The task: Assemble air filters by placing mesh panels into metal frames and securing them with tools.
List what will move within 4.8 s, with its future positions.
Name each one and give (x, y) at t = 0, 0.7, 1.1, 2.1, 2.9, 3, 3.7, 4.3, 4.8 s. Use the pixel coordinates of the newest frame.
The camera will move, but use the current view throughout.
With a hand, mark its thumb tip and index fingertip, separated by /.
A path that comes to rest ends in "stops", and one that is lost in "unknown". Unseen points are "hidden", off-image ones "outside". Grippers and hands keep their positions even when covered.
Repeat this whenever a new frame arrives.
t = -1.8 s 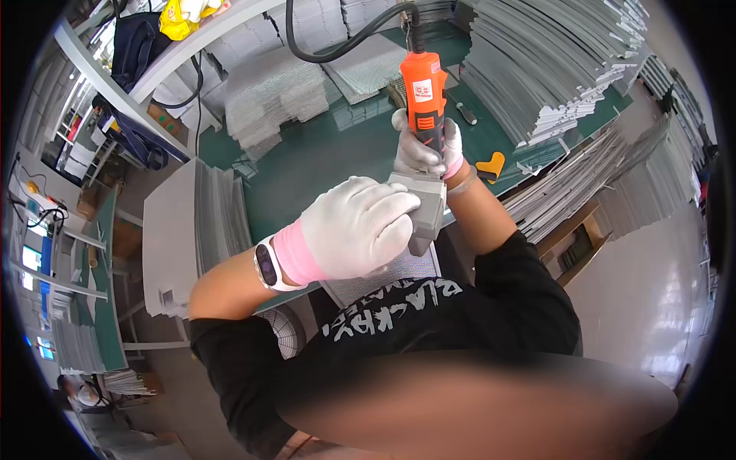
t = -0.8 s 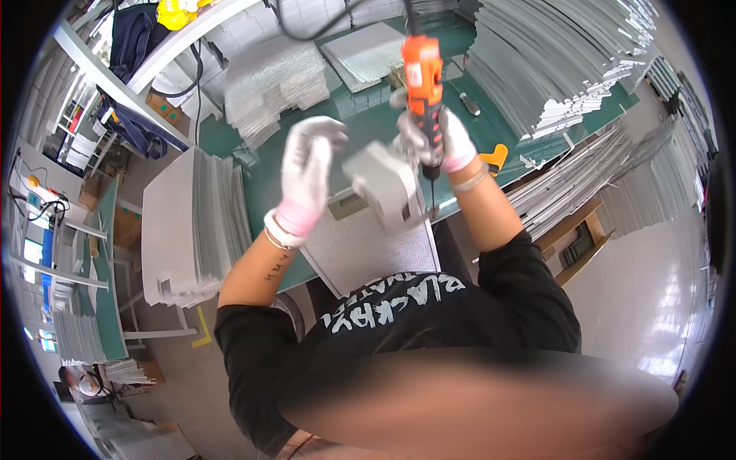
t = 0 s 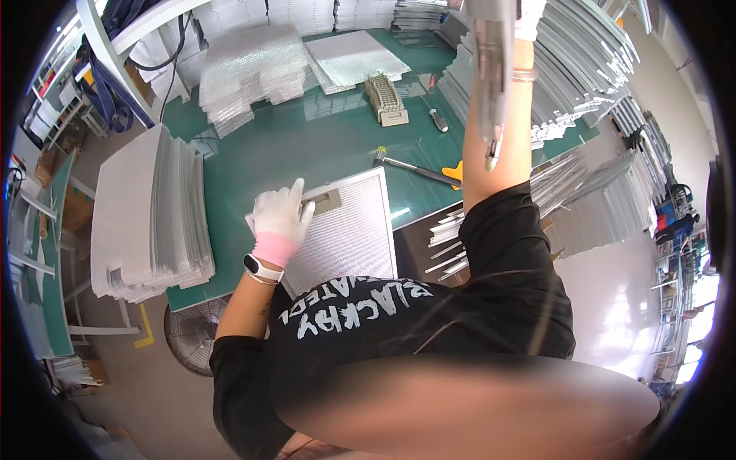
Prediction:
orange electric screwdriver: (492, 58) outside stops
framed mesh air filter: (339, 232) (346, 223) (397, 162) (627, 78) hidden hidden hidden hidden hidden
fine notched mesh sheet: hidden hidden hidden (118, 205) (271, 173) (272, 192) (276, 172) (295, 172) (295, 172)
coarse notched mesh sheet: hidden hidden hidden hidden hidden hidden (258, 38) (291, 158) (296, 168)
left hand: (311, 203)/(302, 181) (327, 202)/(318, 172) (195, 158)/(184, 132) (95, 241)/(90, 248) (281, 284)/(239, 250) (290, 291)/(268, 266) (286, 208)/(264, 186) (268, 222)/(238, 207) (276, 223)/(247, 206)
right hand: outside outside (492, 127)/(485, 98) (671, 162)/(670, 148) (476, 149)/(473, 141) (388, 163)/(384, 153) (303, 24)/(302, 10) (364, 198)/(360, 186) (357, 198)/(355, 187)

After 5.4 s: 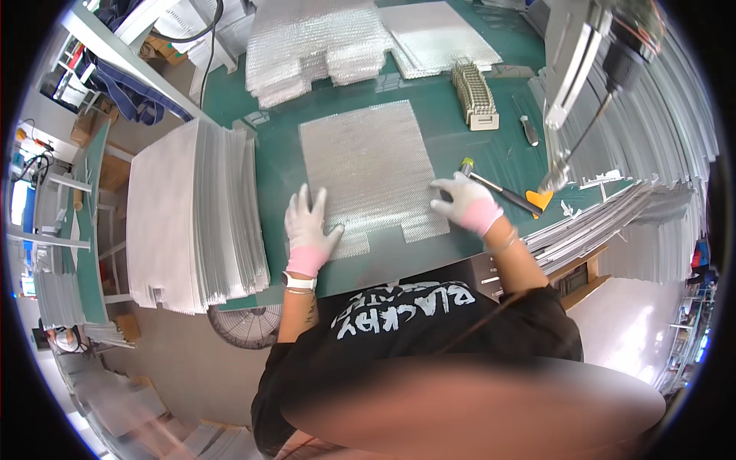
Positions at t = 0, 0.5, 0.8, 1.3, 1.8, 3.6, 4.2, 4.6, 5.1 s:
shiny notched mesh sheet: hidden (438, 30) (427, 29) (441, 20) (311, 122) (379, 214) stops
gray plastic latch: hidden hidden hidden hidden hidden (396, 321) (403, 292) stops
left hand: (340, 226)/(318, 191) (331, 241)/(308, 208) (334, 244)/(310, 211) (343, 246)/(324, 215) (339, 216)/(308, 187) (391, 311)/(404, 290) (369, 277)/(383, 278) (379, 283)/(389, 284) (386, 285)/(396, 283)
right hand: (438, 199)/(440, 181) (425, 52)/(449, 45) (437, 33)/(466, 28) (495, 18)/(508, 18) (422, 232)/(449, 175) (416, 306)/(415, 300) (410, 280)/(405, 282) (407, 283)/(406, 285) (421, 270)/(419, 279)

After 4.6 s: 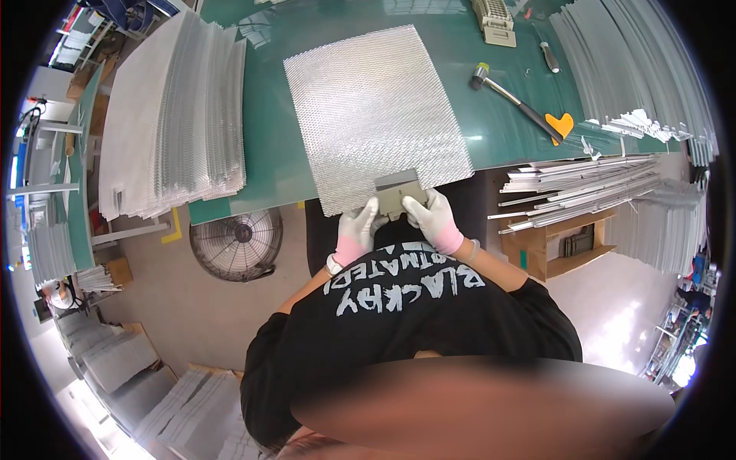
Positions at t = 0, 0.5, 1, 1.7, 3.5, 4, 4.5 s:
shiny notched mesh sheet: (376, 115) (376, 115) (379, 113) (391, 138) (389, 83) stops
gray plastic latch: (400, 199) (396, 197) (412, 195) (440, 206) (401, 135) stops
metal frame strip: hidden hidden hidden hidden (462, 265) (488, 223) (465, 203)
left hand: (372, 196)/(384, 200) (380, 199)/(392, 200) (411, 167)/(427, 124) (426, 189)/(438, 157) (285, 244)/(313, 247) (336, 209)/(339, 209) (415, 154)/(433, 153)
right hand: (405, 197)/(404, 201) (421, 185)/(419, 197) (419, 190)/(406, 198) (433, 183)/(422, 184) (624, 203)/(620, 191) (546, 54)/(535, 57) (463, 167)/(479, 132)

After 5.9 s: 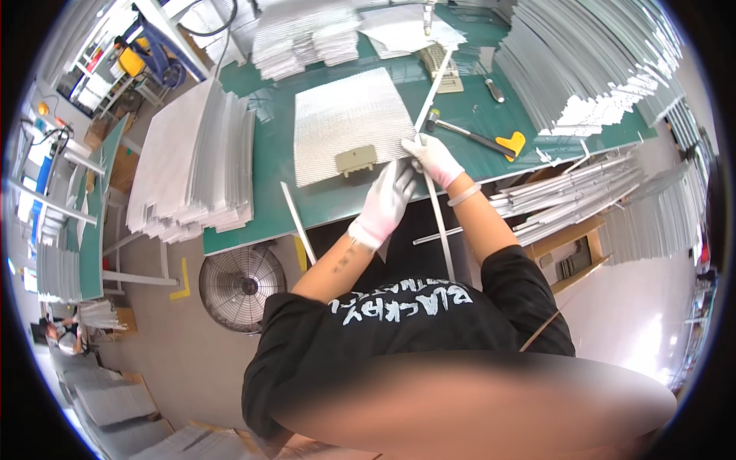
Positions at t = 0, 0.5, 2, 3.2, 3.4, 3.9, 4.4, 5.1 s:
shiny notched mesh sheet: (351, 124) (350, 124) (301, 30) (354, 126) (353, 136) (342, 128) (359, 178) (386, 189)
gray plastic latch: (357, 159) (360, 164) (343, 136) (362, 180) (362, 189) (339, 148) (352, 125) (369, 139)
metal frame strip: (437, 213) (438, 209) (425, 164) (450, 128) (452, 129) (421, 125) (430, 147) (454, 135)
left hand: (390, 171)/(405, 162) (299, 176)/(301, 161) (272, 172)/(256, 152) (314, 188)/(311, 176) (321, 201)/(313, 181) (255, 148)/(258, 135) (299, 242)/(319, 217) (332, 190)/(344, 181)
right hand: (404, 141)/(405, 145) (414, 146)/(413, 145) (423, 116)/(417, 99) (407, 169)/(408, 155) (404, 179)/(403, 161) (441, 91)/(437, 82) (452, 233)/(452, 219) (512, 129)/(494, 133)

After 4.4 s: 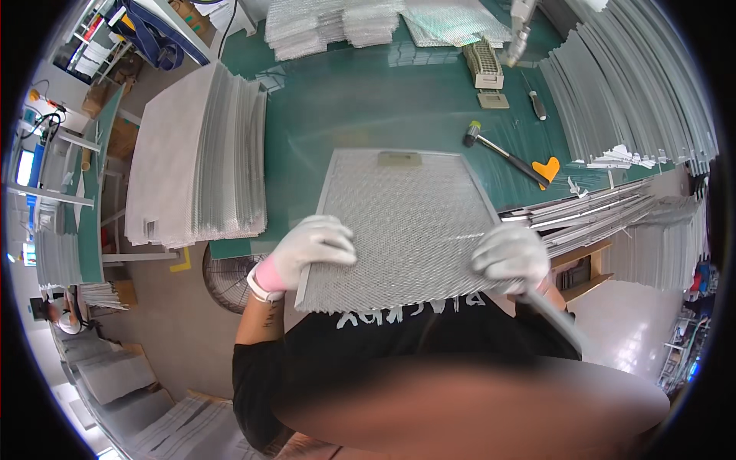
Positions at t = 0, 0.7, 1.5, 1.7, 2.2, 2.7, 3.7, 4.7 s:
shiny notched mesh sheet: (403, 228) (426, 234) (423, 208) (437, 132) (443, 161) (435, 241) (435, 137) (429, 119)
gray plastic latch: (399, 159) (414, 176) (417, 171) (417, 171) (416, 173) (415, 175) hidden hidden
metal frame strip: (483, 198) (507, 178) (524, 177) (535, 129) (587, 119) (501, 180) (582, 105) (579, 103)
left hand: (330, 285)/(350, 254) (357, 199)/(370, 189) (417, 164)/(418, 171) (296, 145)/(330, 116) (324, 213)/(338, 200) (344, 199)/(357, 188) (312, 183)/(322, 154) (318, 132)/(311, 122)
right hand: (488, 297)/(490, 279) (581, 230)/(557, 210) (556, 170)/(539, 164) (531, 105)/(527, 96) (548, 141)/(531, 132) (580, 238)/(538, 218) (535, 113)/(520, 109) (533, 113)/(523, 104)

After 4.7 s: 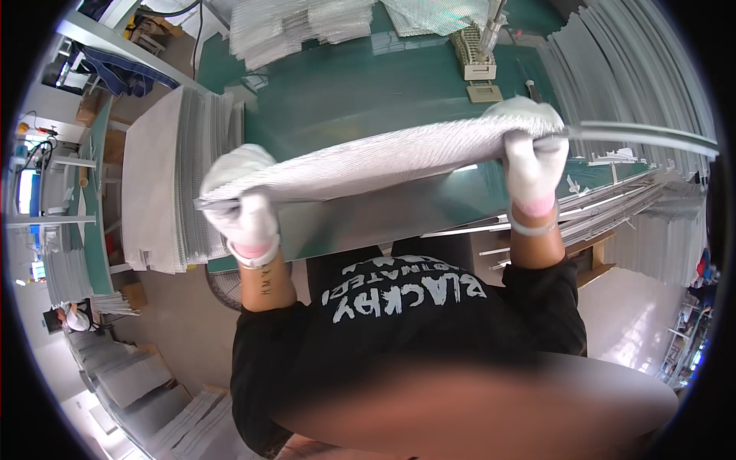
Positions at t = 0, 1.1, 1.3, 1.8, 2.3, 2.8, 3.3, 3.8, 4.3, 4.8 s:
shiny notched mesh sheet: (379, 161) (426, 253) (399, 226) (396, 135) (389, 140) (382, 175) (373, 173) (365, 163) (374, 175) (350, 130)
gray plastic latch: hidden (396, 189) (395, 182) (396, 189) (400, 203) (393, 224) (373, 231) (371, 223) (379, 229) (349, 207)
metal frame strip: (569, 132) (489, 185) (490, 175) (496, 157) (504, 153) (383, 166) (372, 166) (364, 158) (373, 170) (350, 125)
left hand: (261, 190)/(258, 174) (359, 225)/(370, 198) (348, 200)/(344, 185) (292, 156)/(268, 123) (260, 129)/(249, 124) (287, 140)/(279, 136) (294, 118)/(236, 107) (266, 112)/(238, 94) (261, 129)/(234, 121) (222, 98)/(195, 77)
right hand: (512, 137)/(502, 119) (541, 244)/(528, 228) (537, 207)/(527, 189) (513, 89)/(503, 85) (505, 110)/(572, 45) (490, 133)/(441, 109) (425, 128)/(333, 102) (415, 115)/(336, 90) (335, 130)/(309, 101) (539, 119)/(540, 98)

